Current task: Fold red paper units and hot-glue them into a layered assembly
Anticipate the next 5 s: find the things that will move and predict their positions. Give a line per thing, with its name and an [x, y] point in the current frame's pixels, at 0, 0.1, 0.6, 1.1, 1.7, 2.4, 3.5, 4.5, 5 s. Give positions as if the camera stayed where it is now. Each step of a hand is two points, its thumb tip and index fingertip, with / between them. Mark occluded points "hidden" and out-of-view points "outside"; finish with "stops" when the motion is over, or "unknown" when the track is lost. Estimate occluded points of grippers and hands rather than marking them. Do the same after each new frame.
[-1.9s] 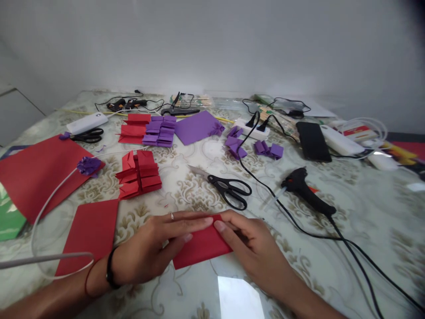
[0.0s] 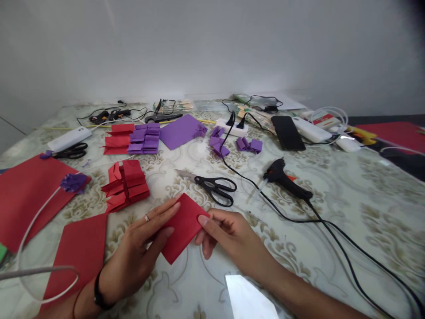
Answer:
red paper sheet: [184, 227] [183, 227] [184, 226] [185, 224] [187, 223] [185, 228] [183, 225] [184, 227] [192, 247]
left hand: [169, 229]/[182, 205] [169, 228]/[183, 204] [174, 232]/[183, 203] [175, 233]/[182, 202] [174, 232]/[183, 201] [173, 225]/[176, 203] [171, 220]/[170, 195] [173, 221]/[174, 206] [178, 235]/[170, 248]
right hand: [196, 217]/[199, 239] [193, 222]/[196, 241] [187, 227]/[197, 247] [184, 233]/[194, 253] [181, 243]/[189, 252] [190, 236]/[197, 251] [186, 228]/[199, 236] [195, 219]/[212, 241] [192, 224]/[198, 237]

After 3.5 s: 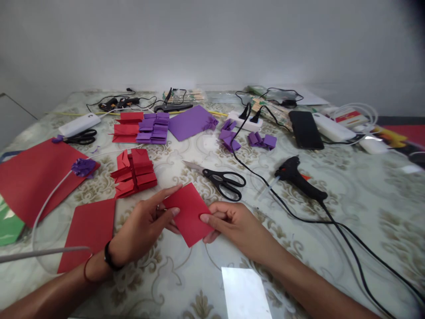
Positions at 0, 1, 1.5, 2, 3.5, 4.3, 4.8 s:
red paper sheet: [190, 214] [191, 217] [198, 236] [202, 239] [194, 252] [188, 229] [194, 252]
left hand: [178, 209]/[177, 185] [180, 210]/[181, 196] [185, 224]/[176, 236] [188, 219]/[182, 240] [188, 228]/[182, 242] [177, 213]/[178, 223] [192, 238]/[194, 241]
right hand: [194, 218]/[205, 226] [203, 209]/[218, 232] [200, 214]/[205, 227] [203, 211]/[206, 224] [195, 233]/[195, 237] [206, 221]/[205, 216] [204, 244]/[204, 248]

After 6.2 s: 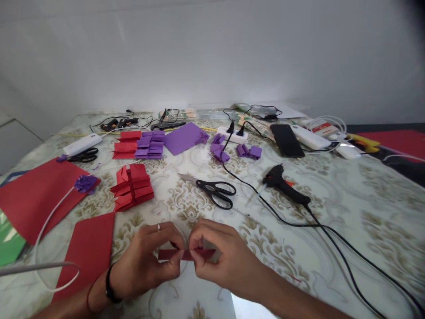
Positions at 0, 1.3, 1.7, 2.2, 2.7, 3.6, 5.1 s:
red paper sheet: [187, 255] [191, 248] [197, 236] [185, 242] [187, 250] [185, 253] [181, 235]
left hand: [177, 251]/[182, 256] [169, 239]/[175, 245] [166, 220]/[170, 222] [173, 224]/[176, 231] [180, 234]/[183, 239] [182, 243]/[184, 253] [175, 221]/[180, 211]
right hand: [198, 253]/[196, 256] [204, 242]/[208, 250] [206, 227]/[210, 237] [197, 230]/[194, 232] [196, 233]/[194, 235] [197, 245]/[195, 251] [190, 247]/[186, 220]

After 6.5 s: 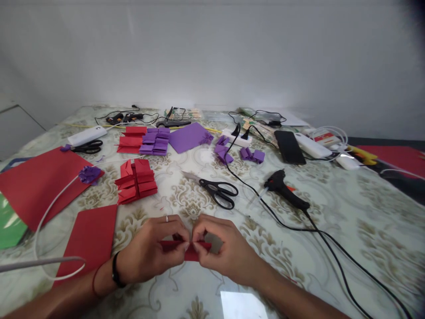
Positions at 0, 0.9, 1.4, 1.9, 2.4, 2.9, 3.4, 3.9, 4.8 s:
red paper sheet: [190, 253] [191, 241] [195, 226] [191, 217] [191, 222] [191, 222] [193, 219] [191, 212] [190, 222]
left hand: [185, 244]/[188, 250] [175, 229]/[177, 233] [174, 213]/[173, 217] [169, 202]/[167, 205] [170, 203]/[172, 205] [169, 203]/[173, 205] [170, 206]/[174, 207] [172, 206]/[177, 218] [177, 223]/[187, 216]
right hand: [199, 246]/[199, 250] [210, 231]/[210, 234] [212, 212]/[210, 207] [197, 234]/[190, 203] [194, 241]/[190, 204] [194, 242]/[190, 203] [196, 232]/[193, 202] [205, 215]/[196, 219] [200, 224]/[196, 220]

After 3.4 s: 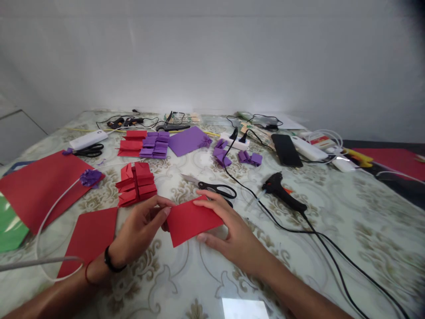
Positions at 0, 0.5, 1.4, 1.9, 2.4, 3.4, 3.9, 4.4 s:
red paper sheet: [193, 221] [190, 214] [189, 224] [189, 239] [193, 245] [195, 251] [192, 252] [190, 252]
left hand: [170, 208]/[174, 209] [172, 208]/[176, 220] [177, 225]/[186, 218] [175, 218]/[168, 226] [177, 229]/[194, 222] [183, 228]/[193, 215] [183, 228]/[193, 219] [183, 229]/[193, 223]
right hand: [195, 233]/[192, 205] [204, 216]/[195, 220] [199, 226]/[195, 222] [201, 219]/[198, 227] [203, 225]/[188, 214] [198, 226]/[189, 215] [198, 227]/[190, 217] [199, 229]/[190, 221]

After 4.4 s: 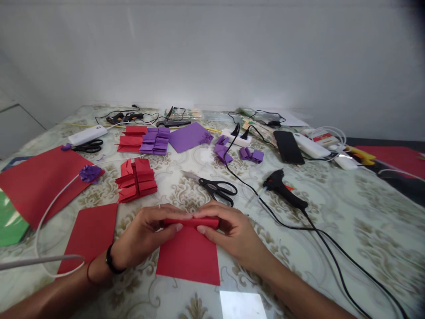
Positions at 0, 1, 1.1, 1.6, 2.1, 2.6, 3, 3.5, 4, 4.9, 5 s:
red paper sheet: [190, 248] [185, 246] [185, 249] [185, 258] [186, 272] [188, 278] [184, 256] [181, 248] [182, 258] [179, 253] [178, 254]
left hand: [184, 225]/[193, 219] [182, 223]/[184, 226] [181, 225]/[183, 229] [184, 235]/[186, 237] [186, 243]/[175, 247] [185, 252]/[175, 252] [185, 233]/[173, 238] [185, 229]/[185, 232] [181, 235]/[179, 242] [185, 232]/[181, 237] [185, 232]/[182, 235]
right hand: [199, 225]/[191, 217] [195, 229]/[188, 206] [191, 231]/[186, 216] [188, 233]/[192, 239] [187, 235]/[191, 241] [185, 236]/[186, 244] [191, 234]/[196, 244] [194, 227]/[189, 230] [192, 229]/[189, 236] [193, 225]/[194, 236] [194, 226]/[194, 237]

